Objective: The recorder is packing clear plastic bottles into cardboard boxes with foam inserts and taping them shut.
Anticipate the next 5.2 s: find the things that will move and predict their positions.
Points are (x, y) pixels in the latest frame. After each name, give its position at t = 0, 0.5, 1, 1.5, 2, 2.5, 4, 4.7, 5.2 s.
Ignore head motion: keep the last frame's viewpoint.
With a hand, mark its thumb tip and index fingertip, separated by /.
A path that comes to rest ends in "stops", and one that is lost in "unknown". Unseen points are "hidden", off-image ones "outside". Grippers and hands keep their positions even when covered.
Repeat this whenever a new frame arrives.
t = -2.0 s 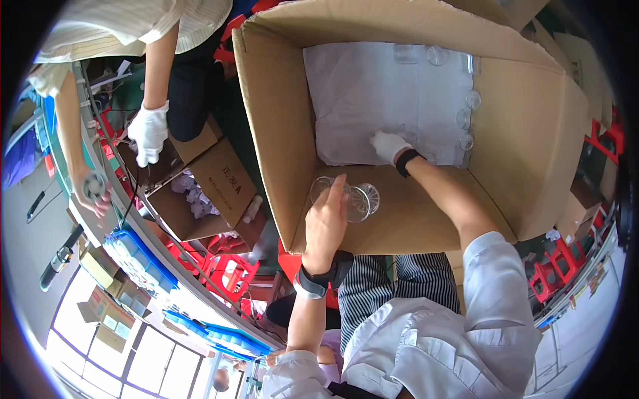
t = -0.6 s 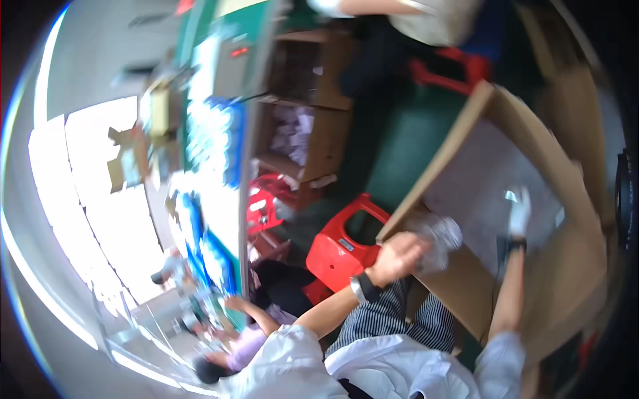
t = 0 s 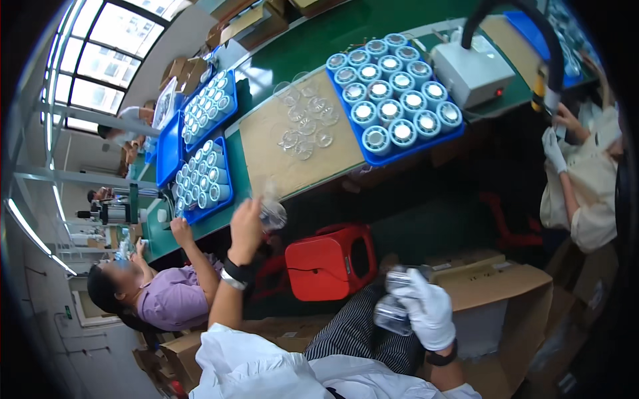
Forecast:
bunch of clear plastic cups: (270, 211) (268, 126) hidden hidden hidden hidden hidden hidden hidden
bunch of clear plastic cups: (397, 299) (326, 160) hidden hidden hidden hidden hidden hidden hidden
bunch of clear plastic cups: hidden hidden hidden hidden hidden (462, 377) (461, 343) (477, 341) (480, 326)
left hand: (256, 213)/(261, 199) (257, 123)/(266, 113) (296, 232)/(294, 220) (435, 319)/(444, 318) (409, 310)/(410, 306) (407, 351)/(414, 338) (462, 339)/(472, 332) (473, 341)/(485, 340) (467, 328)/(480, 327)
right hand: (402, 298)/(410, 271) (338, 152)/(332, 124) (482, 254)/(487, 240) (442, 324)/(449, 321) (440, 320)/(443, 317) (467, 379)/(475, 374) (460, 345)/(461, 344) (483, 344)/(482, 333) (491, 327)/(500, 330)

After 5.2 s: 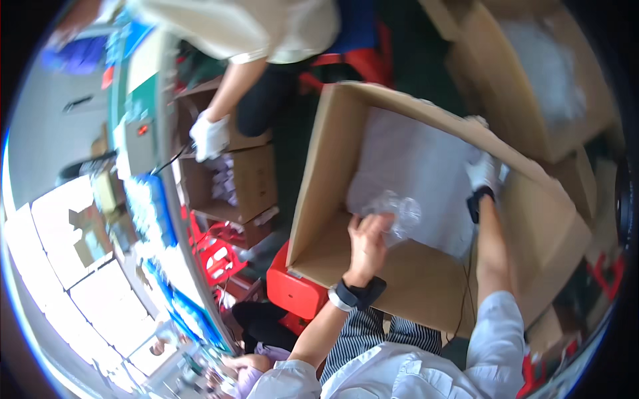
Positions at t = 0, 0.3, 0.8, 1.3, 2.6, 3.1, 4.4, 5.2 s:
bunch of clear plastic cups: (396, 214) (378, 237) (267, 301) (205, 311) hidden hidden hidden hidden
left hand: (380, 235)/(393, 219) (377, 257)/(378, 234) (274, 311)/(263, 298) (214, 319)/(204, 312) (228, 297)/(225, 291) (279, 311)/(285, 309) (423, 257)/(421, 247) (407, 258)/(415, 241)
right hand: (470, 162)/(486, 148) (441, 201)/(439, 190) (318, 299)/(307, 277) (289, 270)/(260, 253) (309, 251)/(306, 244) (359, 251)/(364, 238) (450, 237)/(462, 231) (483, 208)/(486, 197)

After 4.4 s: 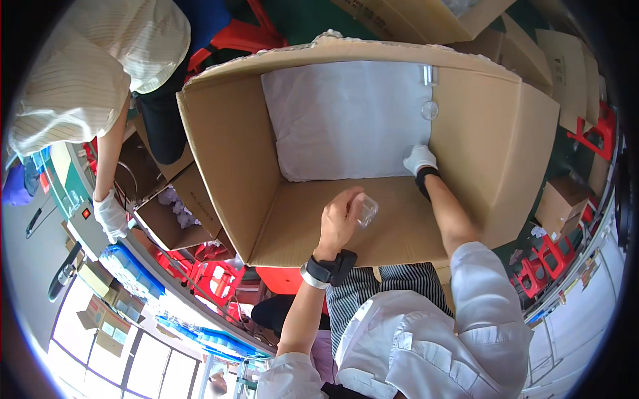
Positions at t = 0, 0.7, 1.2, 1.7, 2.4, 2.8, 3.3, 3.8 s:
bunch of clear plastic cups: (364, 209) (361, 206) (361, 200) (238, 304) (194, 340) (193, 317) hidden hidden
single clear plastic cup: (427, 75) (427, 75) hidden hidden hidden (202, 319) hidden hidden
left hand: (363, 200)/(358, 190) (348, 207)/(348, 187) (348, 217)/(350, 202) (249, 315)/(232, 308) (197, 344)/(193, 339) (194, 321)/(191, 316) (200, 337)/(200, 333) (263, 237)/(259, 219)
right hand: (398, 161)/(408, 149) (417, 118)/(416, 106) (413, 75)/(413, 76) (406, 109)/(407, 110) (208, 237)/(206, 224) (200, 327)/(200, 327) (257, 289)/(256, 281) (285, 229)/(299, 223)

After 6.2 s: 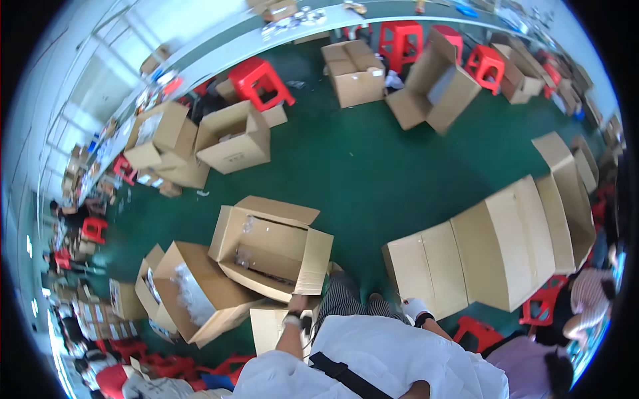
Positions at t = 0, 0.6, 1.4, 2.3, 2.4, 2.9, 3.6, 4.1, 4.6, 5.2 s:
open cardboard box with cardboard divider: (270, 249) (270, 249) (270, 249) (277, 224) (285, 205) (316, 134) (304, 104) (306, 84) stops
small red-handled knife: hidden (343, 222) (280, 202) (299, 172) (301, 169) (336, 100) (327, 85) (337, 99) (353, 119) (403, 183)
left hand: (306, 296)/(304, 294) (293, 263)/(294, 260) (326, 274)/(329, 275) (309, 274)/(305, 276) (308, 256)/(303, 257) (313, 165)/(307, 167) (294, 109)/(292, 113) (311, 98)/(314, 104) (313, 54)/(317, 66) (347, 61)/(345, 66)
right hand: (403, 300)/(406, 301) (350, 228)/(353, 230) (284, 200)/(290, 199) (293, 184)/(297, 183) (305, 170)/(309, 169) (336, 105)/(341, 106) (328, 87)/(329, 88) (336, 104)/(337, 106) (348, 118)/(347, 121) (396, 180)/(398, 180)

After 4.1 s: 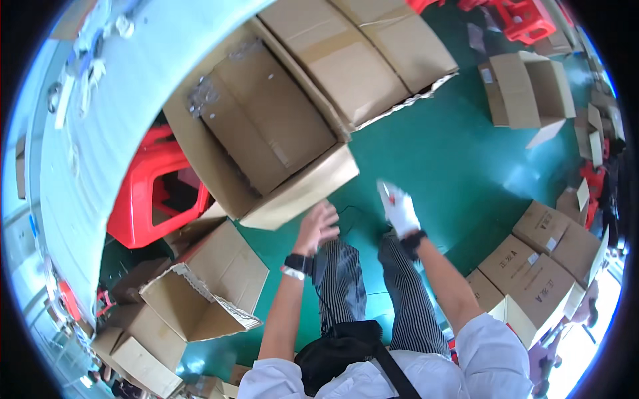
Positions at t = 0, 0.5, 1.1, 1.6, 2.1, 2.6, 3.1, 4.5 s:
large taped cardboard box: (534, 289) (534, 289) (534, 289) (534, 289) (535, 299) (527, 318) (510, 336) (498, 324)
small red-handled knife: (389, 196) (455, 300) (487, 333) (523, 334) (541, 312) hidden hidden hidden
left hand: (323, 211)/(328, 207) outside/(452, 387) (511, 385)/(505, 376) (575, 274)/(575, 268) (566, 278)/(562, 273) (560, 313)/(561, 308) (508, 352)/(513, 352) (531, 326)/(535, 315)
right hand: (384, 199)/(383, 194) (450, 311)/(445, 306) (483, 336)/(483, 332) (525, 332)/(527, 332) (536, 314)/(537, 316) (513, 331)/(514, 330) (498, 346)/(496, 340) (501, 348)/(499, 344)

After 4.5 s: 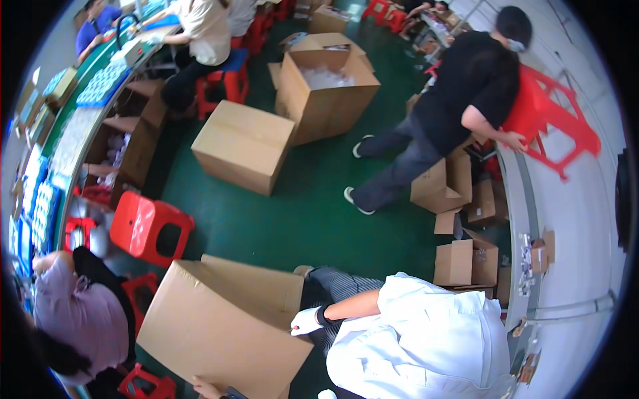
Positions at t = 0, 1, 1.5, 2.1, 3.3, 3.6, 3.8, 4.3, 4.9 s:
large taped cardboard box: (228, 327) (248, 287) (253, 298) (259, 306) (250, 149) (253, 129) (247, 125) (241, 127) (242, 138)
small red-handled knife: hidden (258, 206) (166, 216) (160, 292) hidden hidden (338, 85) (329, 94) (328, 88)
left hand: (188, 381)/(194, 387) (237, 313)/(225, 328) (273, 306)/(263, 320) (379, 329)/(367, 331) (171, 212)/(180, 200) (157, 168)/(171, 158) (153, 150)/(165, 150) (158, 134)/(167, 137) (161, 121)/(168, 127)
right hand: (294, 332)/(302, 329) (254, 212)/(256, 213) (179, 233)/(184, 232) (167, 299)/(176, 302) (290, 66)/(286, 73) (326, 70)/(321, 79) (332, 78)/(324, 86) (325, 88)/(317, 94) (322, 86)/(313, 94)

